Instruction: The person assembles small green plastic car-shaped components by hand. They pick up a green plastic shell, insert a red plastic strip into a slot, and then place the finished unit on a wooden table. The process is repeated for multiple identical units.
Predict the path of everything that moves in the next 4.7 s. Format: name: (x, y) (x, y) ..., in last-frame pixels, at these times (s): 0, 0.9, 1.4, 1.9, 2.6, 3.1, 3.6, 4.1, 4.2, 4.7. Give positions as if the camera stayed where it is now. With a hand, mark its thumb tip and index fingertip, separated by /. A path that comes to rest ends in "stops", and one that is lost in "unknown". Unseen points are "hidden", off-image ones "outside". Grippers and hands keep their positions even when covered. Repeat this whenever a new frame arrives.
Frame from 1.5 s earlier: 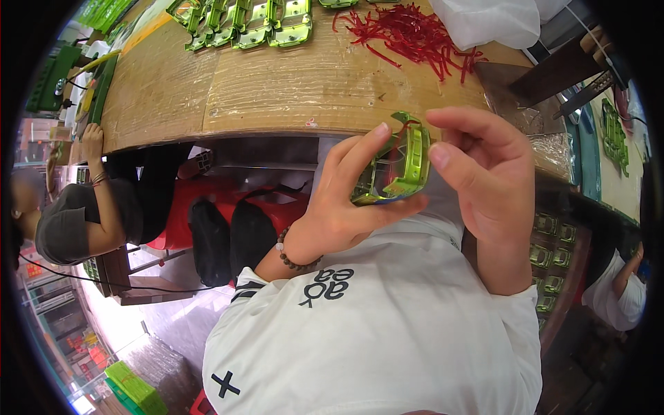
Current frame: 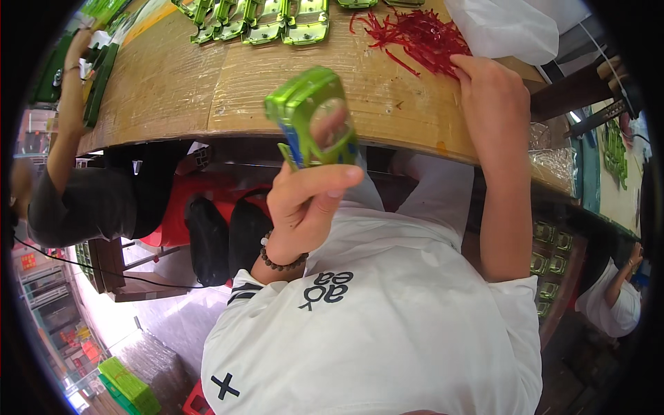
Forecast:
green toy car shell: (314, 124) (412, 167) (422, 171) (418, 214) (417, 215) (413, 216) (414, 215) (429, 197) (456, 192) (520, 221)
red plastic strip: hidden (442, 153) (458, 172) (475, 194) (474, 187) (467, 192) (463, 188) hidden hidden hidden
left hand: (344, 183)/(356, 170) (405, 220)/(434, 211) (408, 230)/(432, 219) (363, 195)/(422, 174) (371, 198)/(426, 175) (369, 201)/(422, 178) (368, 201)/(420, 174) (428, 238)/(428, 176) (446, 233)/(452, 186) (497, 259)/(521, 171)
right hand: (467, 73)/(462, 54) (453, 150)/(448, 122) (464, 186)/(477, 147) (479, 252)/(475, 182) (470, 223)/(474, 184) (478, 243)/(467, 196) (464, 221)/(466, 201) (437, 228)/(485, 184) (437, 234)/(510, 182) (563, 207)/(542, 163)

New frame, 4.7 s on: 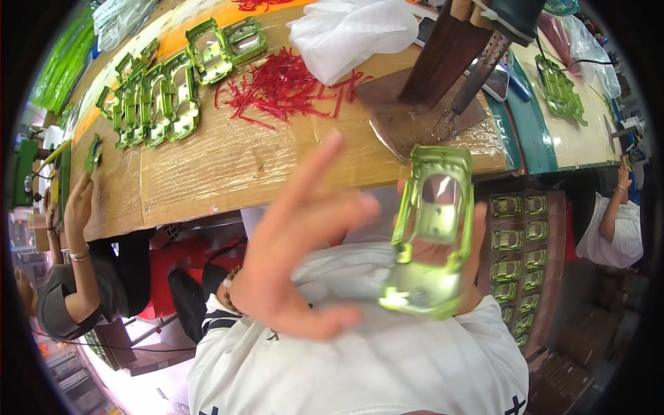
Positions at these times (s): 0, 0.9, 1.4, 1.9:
green toy car shell: (430, 230) (483, 163) (487, 164) (493, 161)
left hand: (362, 299)/(365, 201) (389, 193)/(385, 98) (392, 206)/(396, 106) (404, 234)/(405, 111)
right hand: (481, 197)/(445, 155) (485, 134)/(432, 122) (491, 136)/(434, 129) (507, 140)/(440, 130)

